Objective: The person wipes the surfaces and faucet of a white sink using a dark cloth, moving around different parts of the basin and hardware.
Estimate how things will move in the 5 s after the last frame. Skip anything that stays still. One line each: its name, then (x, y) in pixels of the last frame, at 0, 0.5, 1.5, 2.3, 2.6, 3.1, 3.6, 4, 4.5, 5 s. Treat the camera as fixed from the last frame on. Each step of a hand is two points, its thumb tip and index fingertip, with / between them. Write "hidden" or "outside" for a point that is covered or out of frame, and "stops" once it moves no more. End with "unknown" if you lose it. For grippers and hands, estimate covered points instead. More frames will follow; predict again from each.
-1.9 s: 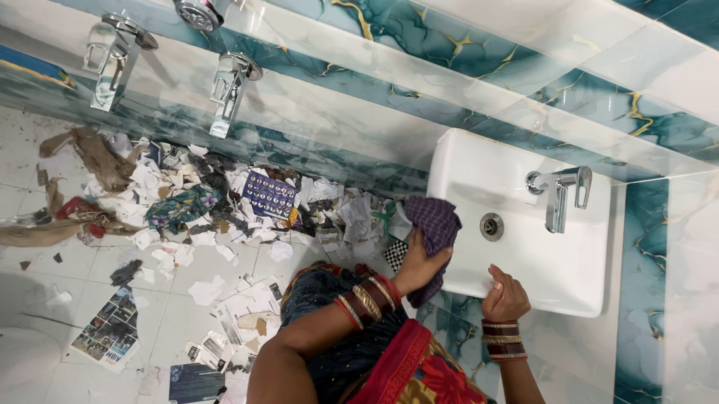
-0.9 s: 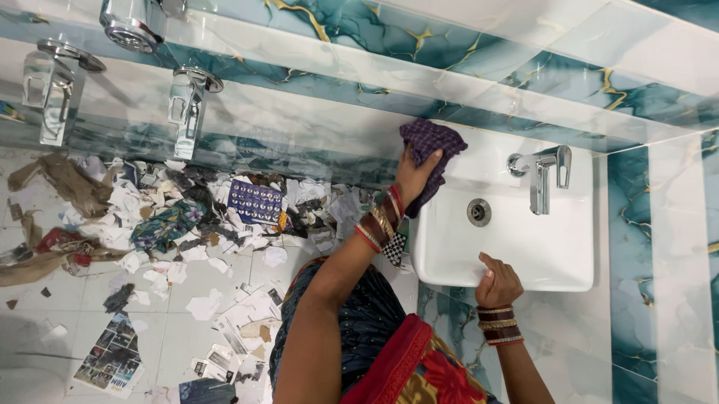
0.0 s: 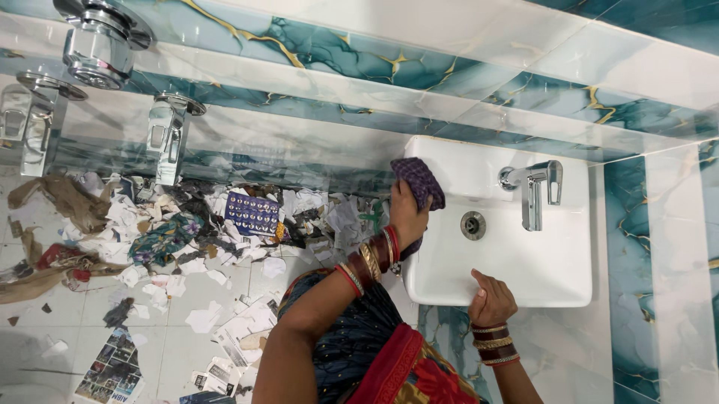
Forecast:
dark purple checkered cloth: (417, 189) (411, 180) (420, 163) (407, 242) (415, 182) (412, 177) (408, 243) (419, 186) (405, 223) (419, 209)
left hand: (431, 198)/(404, 177) (418, 189)/(409, 173) (425, 154)/(405, 150) (425, 253)/(400, 238) (425, 187)/(401, 178) (427, 190)/(405, 177) (425, 259)/(403, 237) (429, 193)/(406, 174) (412, 228)/(398, 224) (421, 238)/(412, 196)

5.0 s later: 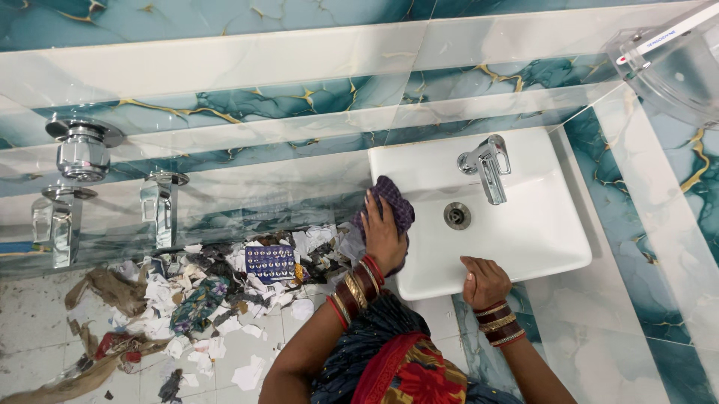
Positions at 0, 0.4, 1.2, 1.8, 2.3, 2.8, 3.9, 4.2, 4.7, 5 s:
dark purple checkered cloth: (389, 206) (407, 176) (407, 196) (433, 246) (416, 236) (483, 238) (493, 235) (441, 242) (419, 224) (480, 211)
left hand: (401, 233)/(379, 197) (427, 195)/(430, 160) (410, 222)/(431, 198) (447, 264)/(450, 237) (410, 206)/(412, 172) (410, 203)/(418, 170) (406, 192)/(402, 169) (401, 196)/(401, 163) (383, 203)/(403, 165) (385, 202)/(406, 167)
right hand: (471, 268)/(464, 256) (469, 271)/(464, 256) (468, 275)/(465, 261) (459, 274)/(464, 260) (423, 245)/(412, 234) (505, 251)/(496, 246) (490, 252)/(484, 226) (443, 260)/(437, 233) (422, 238)/(408, 213) (482, 224)/(474, 201)

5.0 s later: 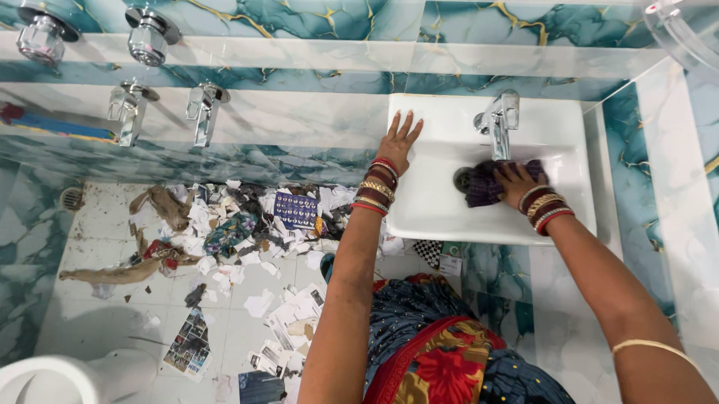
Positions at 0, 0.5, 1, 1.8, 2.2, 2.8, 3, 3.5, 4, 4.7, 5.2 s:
dark purple checkered cloth: (499, 182) (461, 219) (465, 230) (419, 230) (516, 243) (562, 122) (549, 134) (474, 163) (492, 158) (434, 130) (451, 129)
left hand: (398, 154)/(423, 120) (404, 151)/(423, 122) (409, 154)/(426, 123) (410, 155)/(428, 126) (411, 161)/(427, 124) (400, 166)/(428, 127) (396, 164)/(426, 126) (423, 155)/(421, 127) (432, 156)/(415, 122) (425, 150)/(402, 118) (418, 146)/(398, 119)
right hand: (498, 195)/(495, 171) (461, 230)/(467, 224) (462, 251)/(464, 230) (400, 256)/(402, 221) (509, 262)/(514, 234) (532, 129)/(546, 105) (515, 153)/(522, 125) (471, 176)/(451, 167) (496, 172)/(474, 161) (413, 151)/(410, 126) (436, 133)/(448, 115)

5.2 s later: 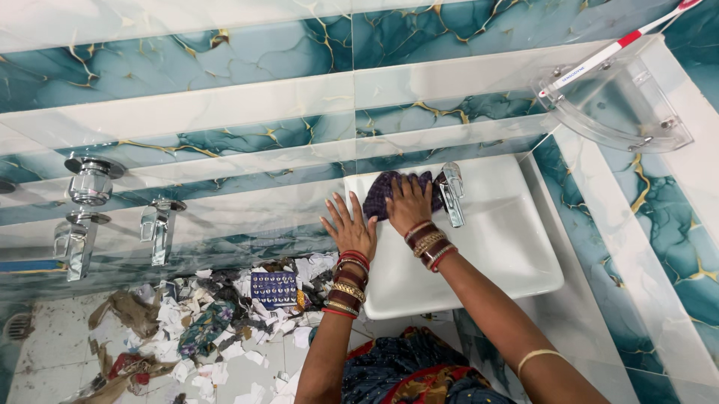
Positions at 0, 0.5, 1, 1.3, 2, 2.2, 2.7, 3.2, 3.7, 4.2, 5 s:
dark purple checkered cloth: (401, 193) (399, 192) (400, 204) (425, 212) (494, 185) (500, 187) (511, 217) (401, 247) (485, 262) (403, 289) (485, 284)
left hand: (374, 214)/(351, 192) (367, 212)/(346, 190) (361, 209)/(337, 193) (367, 209)/(342, 193) (372, 210)/(349, 191) (374, 212)/(351, 192) (374, 217)/(364, 190) (377, 210)/(362, 187) (340, 251)/(320, 236) (326, 319)/(311, 303) (382, 269)/(358, 251)
right hand: (388, 199)/(396, 180) (383, 199)/(387, 178) (398, 229)/(380, 212) (442, 222)/(413, 218) (461, 209)/(459, 182) (481, 207)/(480, 178) (502, 240)/(487, 214) (383, 262)/(385, 233) (479, 273)/(485, 262) (383, 316)/(374, 284) (466, 307)/(463, 281)

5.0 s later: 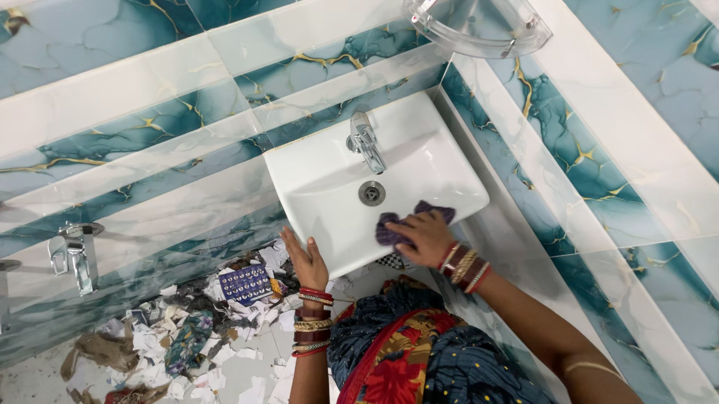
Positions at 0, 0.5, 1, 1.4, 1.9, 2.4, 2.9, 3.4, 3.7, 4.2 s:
dark purple checkered cloth: (411, 223) (407, 215) (357, 247) (436, 221) (374, 251) (430, 228) (465, 179) (411, 120) (421, 106) (401, 148)
right hand: (399, 249)/(392, 227) (396, 227)/(399, 222) (350, 275)/(338, 254) (427, 247)/(420, 225) (359, 277)/(350, 270) (418, 256)/(416, 231) (454, 181)/(454, 160) (388, 134)/(388, 112) (406, 122)/(405, 102) (387, 173)/(382, 154)

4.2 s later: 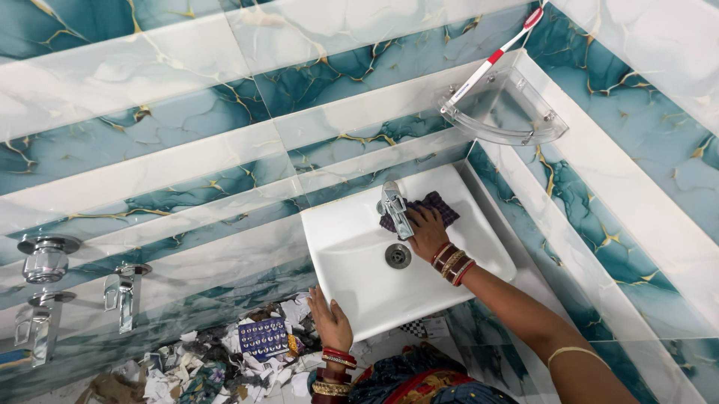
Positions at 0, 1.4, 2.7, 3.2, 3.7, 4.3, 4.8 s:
dark purple checkered cloth: (422, 213) (362, 213) (336, 237) (438, 221) (347, 276) (441, 266) (352, 315)
left hand: (333, 302)/(317, 287) (345, 290)/(332, 261) (324, 266)/(297, 244) (326, 262)/(304, 239) stops
right hand: (407, 236)/(404, 218) (360, 206)/(368, 201) (332, 257)/(319, 244) (432, 250)/(417, 240) (340, 286)/(331, 258) (425, 277)/(430, 268) (332, 334)/(332, 315)

